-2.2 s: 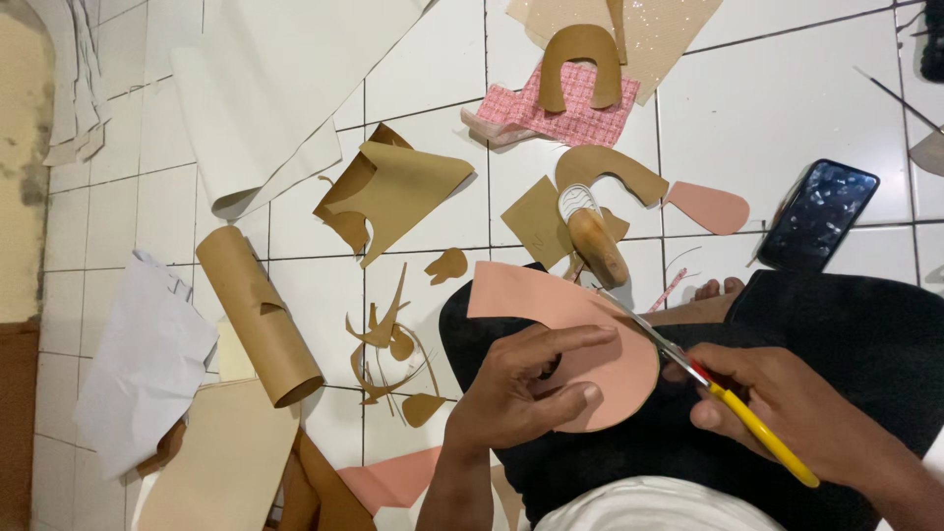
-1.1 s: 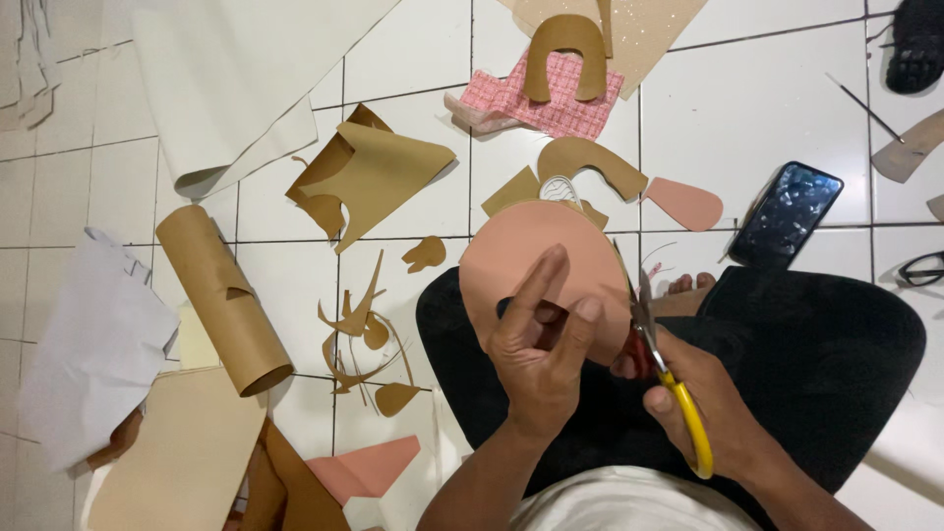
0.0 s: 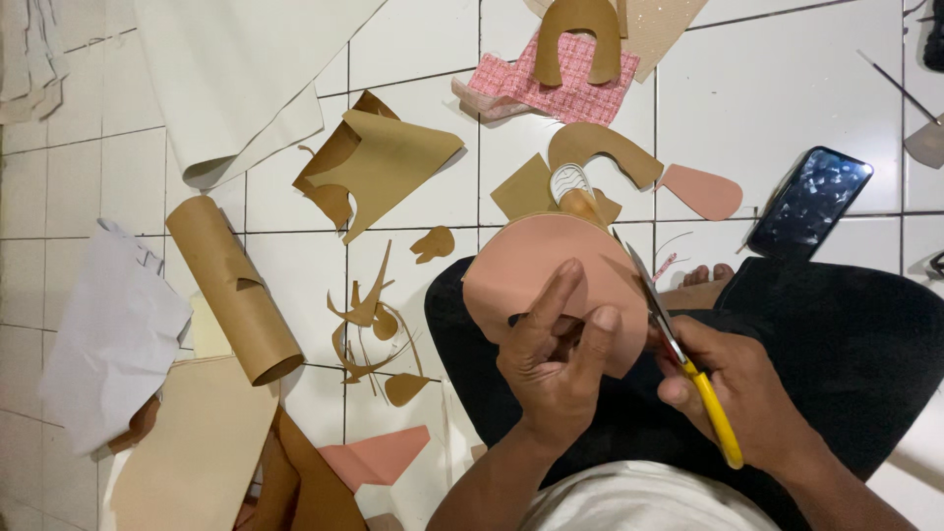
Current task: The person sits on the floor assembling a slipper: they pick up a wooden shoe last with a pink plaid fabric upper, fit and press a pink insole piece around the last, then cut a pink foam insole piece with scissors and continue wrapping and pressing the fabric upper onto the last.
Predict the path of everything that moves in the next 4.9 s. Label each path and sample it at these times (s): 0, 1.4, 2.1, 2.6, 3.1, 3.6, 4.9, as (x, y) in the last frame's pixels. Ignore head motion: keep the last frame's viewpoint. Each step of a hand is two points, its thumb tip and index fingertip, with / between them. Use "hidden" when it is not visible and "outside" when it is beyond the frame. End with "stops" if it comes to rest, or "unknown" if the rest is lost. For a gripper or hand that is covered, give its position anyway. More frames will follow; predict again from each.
scissors with yellow and red handles: (676, 348) (686, 358) (696, 363) (694, 361) (698, 357) (705, 355) (709, 297)
pink slipper upper with plaid fabric: (558, 283) (564, 293) (567, 303) (564, 310) (563, 319) (563, 312) (550, 320)
left hand: (606, 317)/(576, 268) (603, 335)/(580, 285) (601, 345)/(591, 303) (591, 346)/(575, 299) (595, 361)/(587, 308) (578, 360)/(587, 313) (557, 364)/(569, 311)
right hand: (664, 384)/(658, 365) (678, 392)/(666, 365) (685, 393)/(677, 375) (669, 394)/(672, 367) (672, 400)/(684, 348) (680, 397)/(706, 372) (680, 322)/(700, 313)

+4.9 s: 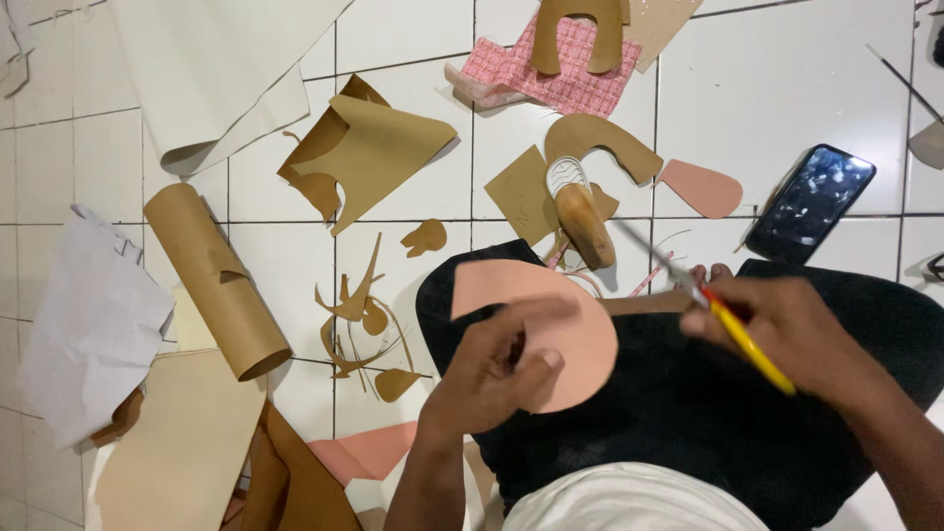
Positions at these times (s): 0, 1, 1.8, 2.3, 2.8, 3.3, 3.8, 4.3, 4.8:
scissors with yellow and red handles: (708, 301) (721, 143) stops
pink slipper upper with plaid fabric: (546, 324) (676, 273) (633, 388) (641, 370) (620, 298) (599, 306) (598, 306) (604, 314) (613, 309)
wooden shoe last: (584, 226) (580, 217) (636, 427) (648, 416) (680, 332) (652, 321) (650, 319) (653, 319) (670, 318)
left hand: (552, 370)/(565, 315) (603, 216)/(556, 198) (605, 326)/(629, 328) (617, 352)/(633, 328) (607, 285)/(613, 269) (568, 274)/(583, 254) (554, 277)/(573, 255) (555, 277)/(573, 278) (566, 284)/(588, 275)
right hand: (676, 324)/(696, 314) (725, 268)/(707, 260) (669, 367)/(665, 367) (677, 349)/(682, 332) (655, 372)/(677, 291) (679, 375)/(692, 313) (700, 375)/(715, 320) (724, 366)/(734, 339) (742, 349)/(753, 320)

